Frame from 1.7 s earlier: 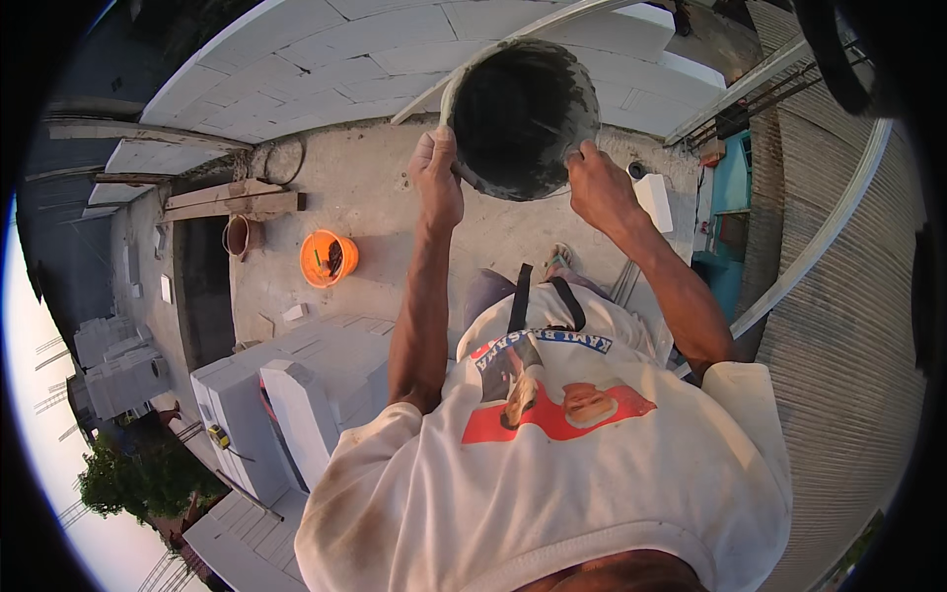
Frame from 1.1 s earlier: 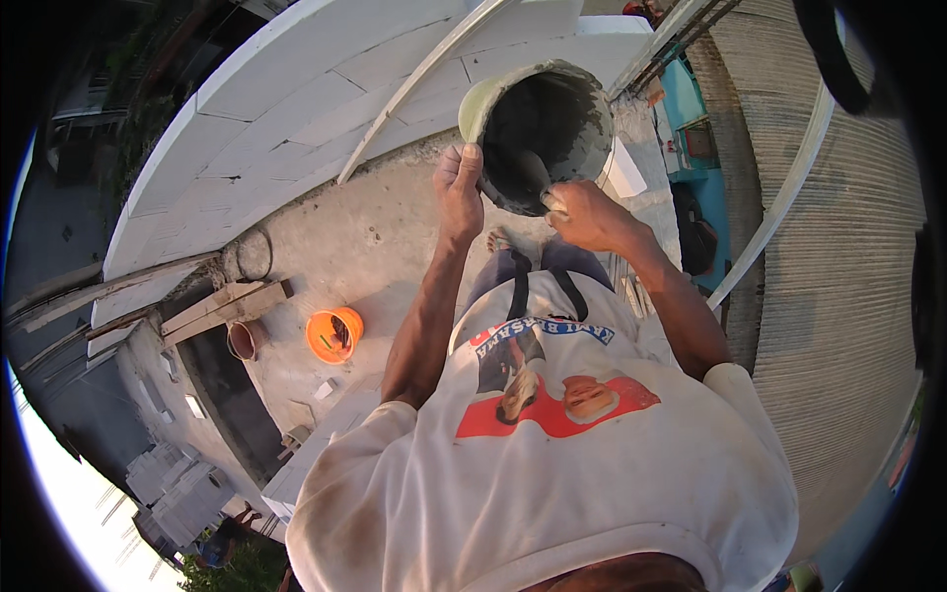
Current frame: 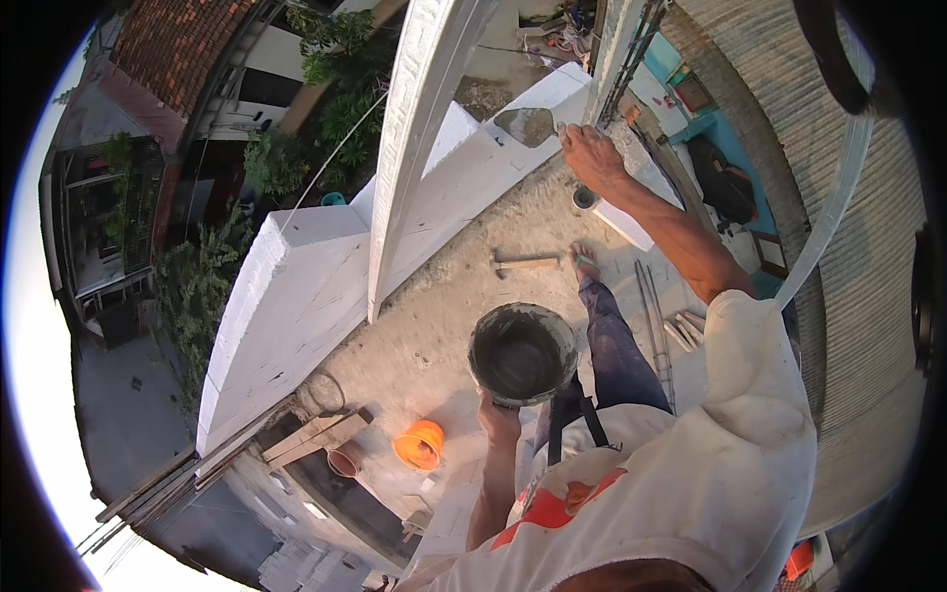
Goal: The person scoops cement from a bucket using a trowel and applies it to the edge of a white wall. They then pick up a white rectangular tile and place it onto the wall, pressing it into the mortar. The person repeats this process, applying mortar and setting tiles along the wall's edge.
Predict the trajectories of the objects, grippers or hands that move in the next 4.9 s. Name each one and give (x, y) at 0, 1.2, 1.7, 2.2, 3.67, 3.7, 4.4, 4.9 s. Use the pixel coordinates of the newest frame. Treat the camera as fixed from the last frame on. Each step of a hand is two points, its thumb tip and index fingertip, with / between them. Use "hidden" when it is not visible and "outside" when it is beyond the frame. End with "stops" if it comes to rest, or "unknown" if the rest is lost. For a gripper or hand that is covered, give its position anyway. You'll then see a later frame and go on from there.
pale green mortar bucket: (522, 354) (515, 320) (502, 286) (513, 281) (528, 306) (528, 303) (494, 307) (505, 321)
wooden-handled trowel: (530, 127) (555, 267) (524, 300) (513, 319) (543, 185) (544, 193) (503, 321) (527, 323)
left hand: (481, 387)/(495, 372) (469, 347)/(487, 339) (442, 305)/(459, 303) (459, 298)/(472, 292) (487, 347)/(496, 336) (488, 344)/(496, 333) (424, 314)/(440, 321) (431, 328)/(441, 342)
right hand: (579, 151)/(571, 131) (596, 309)/(597, 285) (576, 306)/(573, 295) (554, 330)/(554, 323) (582, 221)/(577, 201) (584, 234)/(578, 214) (561, 325)/(552, 307) (564, 343)/(562, 327)

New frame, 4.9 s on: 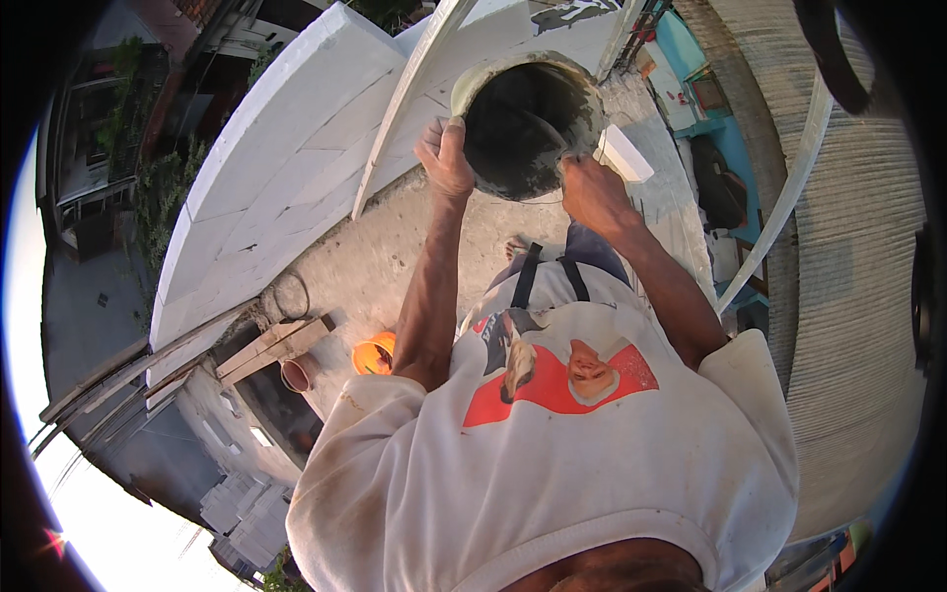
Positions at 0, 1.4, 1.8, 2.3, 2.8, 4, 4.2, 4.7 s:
pale green mortar bucket: (527, 126) (515, 224) (530, 198) (534, 201) (522, 220) (502, 227) stops
wooden-handled trowel: (547, 133) (537, 31) (536, 15) (544, 194) (540, 227) (518, 235) stops
left hand: (455, 119)/(459, 140) (457, 240)/(467, 240) (472, 218)/(487, 216) (488, 210)/(502, 209) (485, 219)/(496, 219) (561, 334)/(555, 329) (573, 336)/(572, 342) (608, 418)/(620, 410)
right hand: (573, 183)/(572, 171) (545, 79)/(549, 71) (538, 77)/(546, 61) (543, 225)/(554, 223) (620, 166)/(634, 136) (612, 264)/(600, 249) (607, 225)/(597, 217) (554, 264)/(545, 257)

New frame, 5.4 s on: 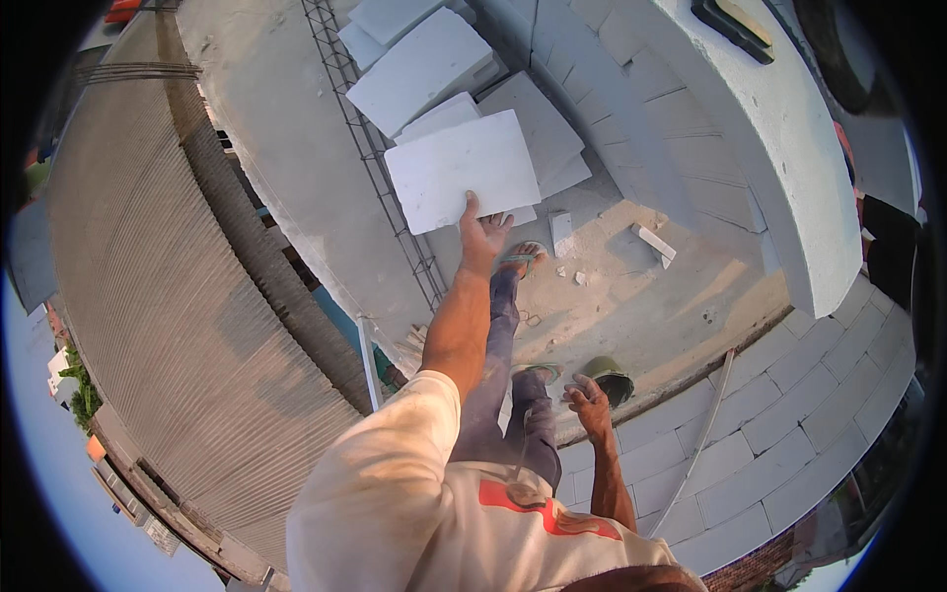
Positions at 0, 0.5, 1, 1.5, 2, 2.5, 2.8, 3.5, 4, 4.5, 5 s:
white rectangular block: (462, 172) (465, 226) (609, 458) (538, 536) (533, 590) (541, 567) (544, 575) (533, 585) (534, 581) (534, 574) (535, 570)
left hand: (468, 192)/(486, 199) (467, 223)/(454, 229) (609, 428)/(590, 393) (585, 489)/(556, 471) (536, 543)/(552, 558) (547, 549)/(563, 546) (549, 559)/(568, 557) (534, 575)/(547, 574) (544, 568)/(551, 572) (545, 562)/(551, 566) (544, 558)/(548, 563)
right hand: (571, 388)/(573, 375) (551, 412)/(562, 398) (545, 450)/(592, 455) (529, 527)/(553, 537) (516, 584)/(530, 591) (494, 545)/(495, 549) (466, 490)/(462, 487) (468, 458)/(465, 452) (472, 483)/(469, 475) stops

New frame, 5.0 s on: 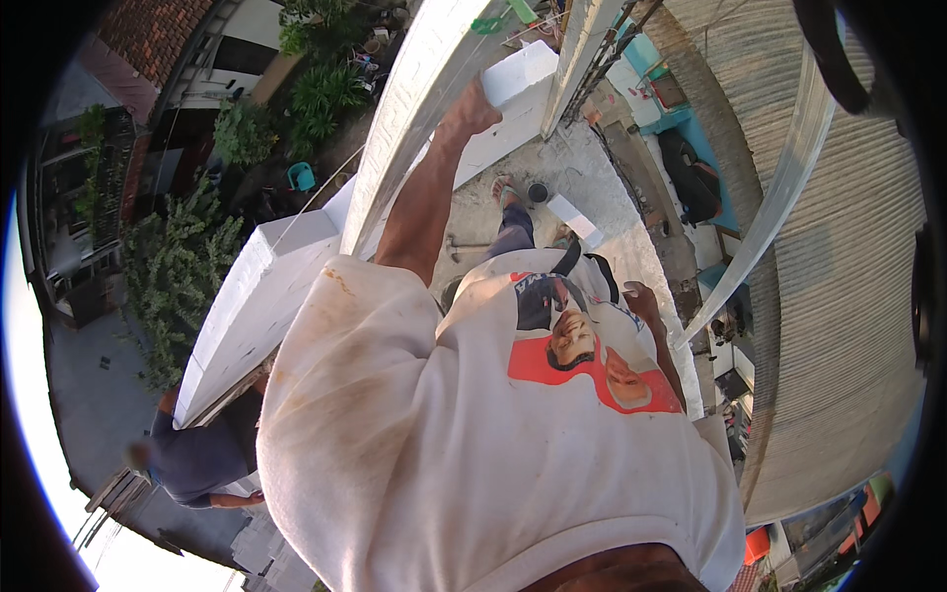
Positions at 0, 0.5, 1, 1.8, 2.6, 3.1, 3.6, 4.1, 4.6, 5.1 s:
white rectangular block: (516, 84) (503, 97) (488, 118) stops
wooden-handled claw hammer: (466, 246) (466, 246) (466, 246) (466, 246) (471, 253) (517, 283) (555, 228) (508, 154) (509, 131) (492, 138)
left hand: (502, 119)/(483, 74) (462, 150)/(448, 103) (496, 187)/(463, 153) (552, 353)/(526, 350) (544, 367)/(529, 371) (522, 343)/(506, 337) (437, 167)/(405, 142) (450, 135)/(430, 111) (451, 137)/(433, 108) (456, 140)/(432, 107)
right hand: (623, 295)/(626, 281) (616, 295)/(619, 284) (625, 283)/(623, 272) (564, 269)/(574, 264) (499, 252)/(503, 244) (552, 308)/(560, 297) (571, 244)/(579, 201) (540, 175)/(540, 130) (534, 153)/(529, 114) (525, 167)/(514, 128)

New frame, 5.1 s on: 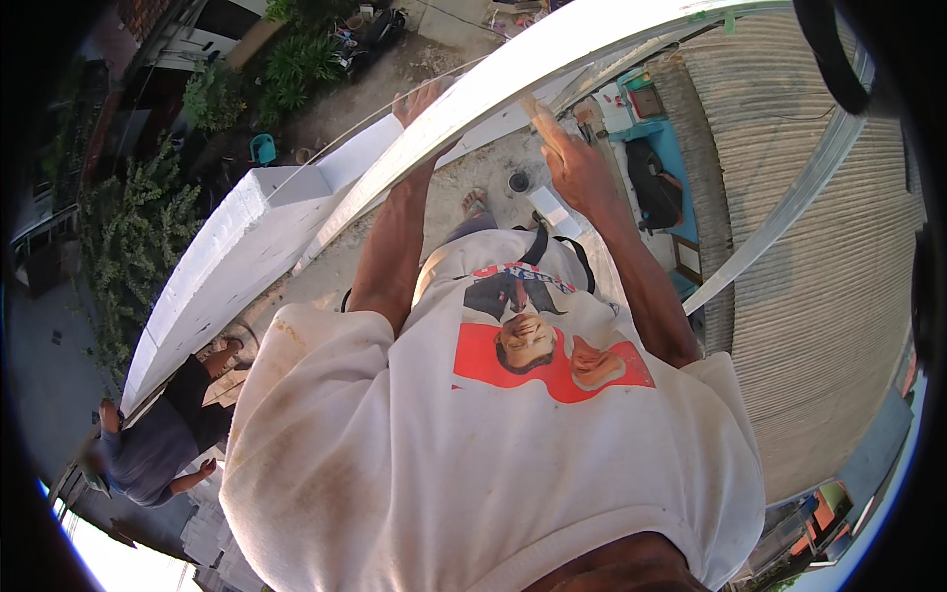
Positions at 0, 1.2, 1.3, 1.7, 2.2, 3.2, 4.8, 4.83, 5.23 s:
pale green mortar bucket: (440, 284) (440, 284) (440, 284) (440, 284) (440, 284) (440, 284) (431, 289) (432, 292) (425, 363)
wooden-handled trowel: (450, 289) (450, 289) (450, 289) (450, 289) (450, 289) (450, 289) (432, 288) (434, 288) (404, 356)
wooden-handled claw hammer: (536, 112) (593, 107) (597, 107) (574, 96) (560, 102) (573, 200) (469, 223) stops
left hand: (470, 113)/(452, 75) (489, 97)/(481, 73) (497, 99)/(486, 67) (474, 124)/(450, 82) (473, 124)/(452, 86) (477, 173)/(460, 143) (447, 310)/(451, 302) (443, 314)/(448, 308) (400, 383)/(415, 384)
right hand: (548, 150)/(545, 109) (595, 136)/(601, 105) (597, 133)/(604, 105) (582, 166)/(588, 142) (562, 146)/(572, 119) (580, 233)/(587, 233) (449, 282)/(455, 273) (451, 281)/(454, 271) (428, 328)/(411, 332)

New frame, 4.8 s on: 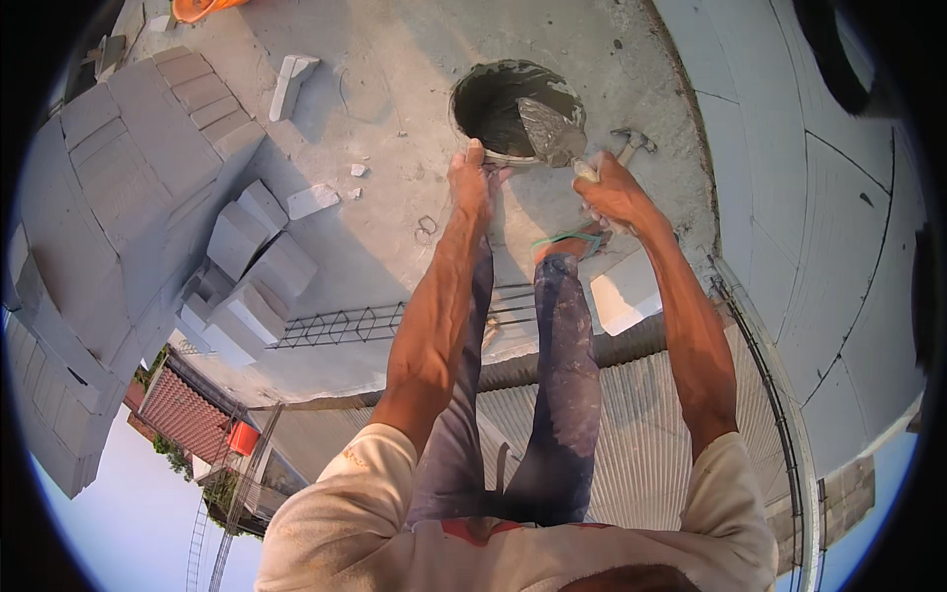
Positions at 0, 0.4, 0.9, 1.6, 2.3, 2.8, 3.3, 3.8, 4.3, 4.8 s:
pale green mortar bucket: (518, 112) (452, 314) hidden hidden outside (615, 361) (621, 361) (705, 344) (705, 347) (653, 333)
wooden-handled trowel: (553, 136) (501, 184) (544, 452) (686, 583) outside (837, 486) (891, 344) (877, 405) (881, 342) (847, 323)
left hand: (474, 143)/(486, 147) (338, 205)/(344, 236) unknown
right hand: (579, 182)/(590, 180) (624, 301)/(623, 251) outside outside outside (772, 533)/(786, 504) (868, 402)/(890, 381) (841, 425)/(862, 416) (871, 429)/(861, 397) (826, 400)/(833, 384)

